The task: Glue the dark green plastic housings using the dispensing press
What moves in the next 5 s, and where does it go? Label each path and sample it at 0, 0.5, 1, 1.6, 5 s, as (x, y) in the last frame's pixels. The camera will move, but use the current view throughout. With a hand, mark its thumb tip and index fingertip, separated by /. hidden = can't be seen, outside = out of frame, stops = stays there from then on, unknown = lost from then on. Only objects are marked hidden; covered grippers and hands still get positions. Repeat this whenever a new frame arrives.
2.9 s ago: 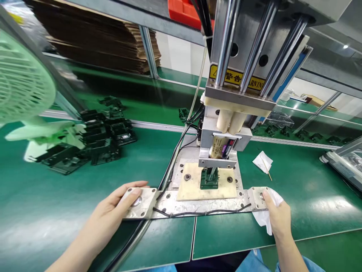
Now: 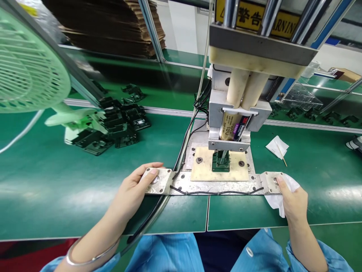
white wiping cloth: (281, 194) (281, 195) (280, 195) outside (284, 205)
dark green plastic housing: (221, 161) (221, 161) (219, 165) outside hidden
left hand: (160, 167)/(162, 165) (186, 161)/(179, 150) (228, 164)/(227, 155) (226, 224)/(216, 264) (191, 166)/(189, 161)

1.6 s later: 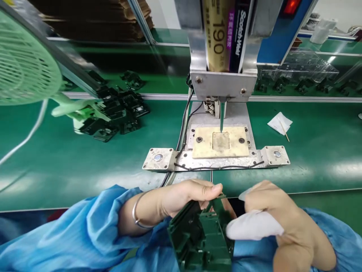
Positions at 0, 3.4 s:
white wiping cloth: (255, 224) (285, 178)
left hand: (221, 187)/(216, 220) (187, 141)/(187, 139)

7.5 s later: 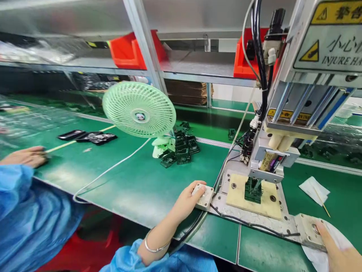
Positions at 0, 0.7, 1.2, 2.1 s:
dark green plastic housing: (253, 190) (253, 190) (253, 190) (250, 207)
left hand: (206, 186)/(207, 186) (210, 184)/(207, 185) (210, 184)/(204, 182) (263, 195)/(247, 197)

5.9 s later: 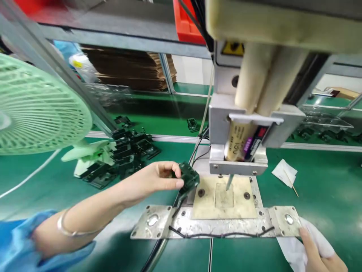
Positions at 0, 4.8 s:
dark green plastic housing: (186, 178) (226, 195)
left hand: (186, 181)/(174, 181) (165, 207)/(168, 201)

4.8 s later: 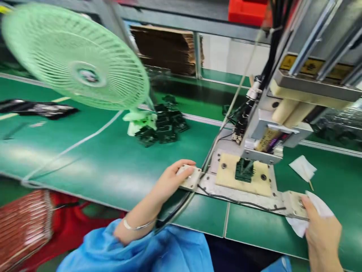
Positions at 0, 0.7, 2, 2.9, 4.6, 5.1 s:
white wiping cloth: (308, 215) (307, 215) outside outside hidden hidden
dark green plastic housing: (244, 170) (244, 170) outside (237, 251) hidden hidden
left hand: (196, 167)/(195, 165) (223, 169)/(216, 152) (254, 247)/outside outside/(232, 223) (192, 96)/(186, 92) (209, 104)/(206, 105)
right hand: (301, 196)/(308, 196) (299, 195)/(302, 196) outside outside/(274, 266) unknown

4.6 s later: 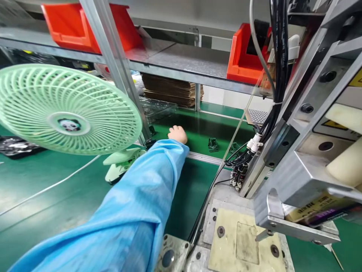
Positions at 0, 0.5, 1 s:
left hand: (191, 132)/(186, 128) (209, 141)/(206, 142) (228, 270)/(221, 238)

